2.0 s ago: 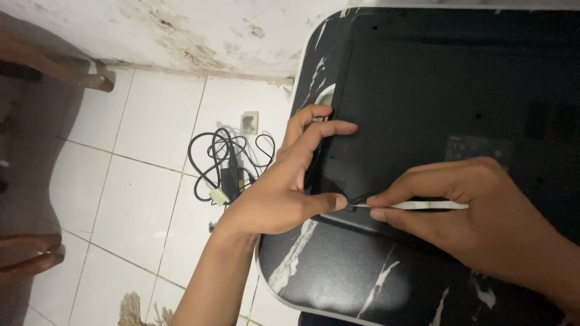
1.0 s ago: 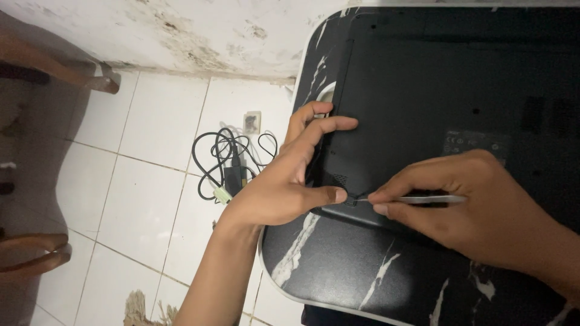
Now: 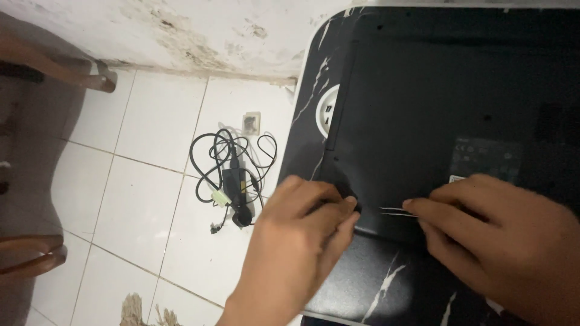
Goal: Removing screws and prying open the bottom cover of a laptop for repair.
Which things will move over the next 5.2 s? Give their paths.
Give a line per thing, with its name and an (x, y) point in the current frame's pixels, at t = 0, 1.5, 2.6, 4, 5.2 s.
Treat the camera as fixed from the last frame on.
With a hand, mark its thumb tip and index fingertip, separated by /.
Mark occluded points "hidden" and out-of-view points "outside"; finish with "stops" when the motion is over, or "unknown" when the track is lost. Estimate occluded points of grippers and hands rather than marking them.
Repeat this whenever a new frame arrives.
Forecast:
metal tweezers: (401, 212) (416, 219) (419, 212) (389, 214) (369, 210)
left hand: (354, 212)/(353, 205) (332, 218)/(346, 222) (361, 215)/(358, 207) (363, 234)/(355, 209) (345, 218)/(353, 205)
right hand: (423, 219)/(404, 203) (437, 231)/(423, 215) (437, 225)/(426, 209) (409, 221)/(402, 215) (400, 189)/(417, 219)

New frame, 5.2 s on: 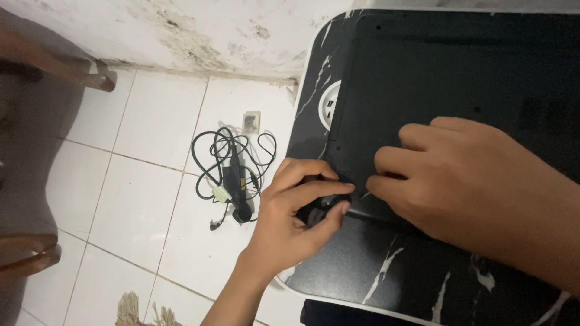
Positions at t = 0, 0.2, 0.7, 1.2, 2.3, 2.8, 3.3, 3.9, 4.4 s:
metal tweezers: (366, 195) (365, 196) (364, 200) (362, 204) (364, 204) (374, 205) (368, 200) (364, 200) (362, 201)
right hand: (395, 175)/(411, 202) (398, 179)/(416, 212) (394, 192)/(413, 242) (377, 215)/(373, 209) (382, 211)/(370, 203) (393, 221)/(383, 203) (401, 211)/(380, 199) (391, 208)/(400, 247) (377, 215)/(371, 206)

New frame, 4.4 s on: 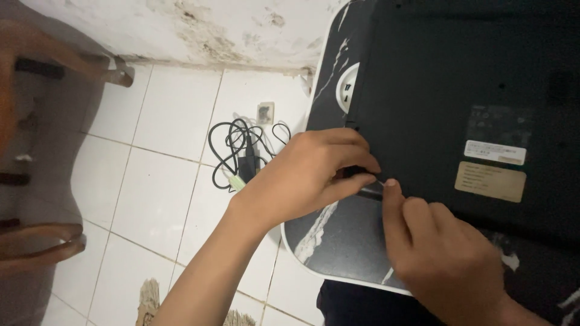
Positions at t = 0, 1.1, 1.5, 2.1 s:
metal tweezers: (382, 182) (385, 183) (488, 169) (504, 161)
right hand: (398, 196)/(392, 186) (406, 196)/(394, 184) (488, 179)/(481, 156) (513, 170)/(498, 150)

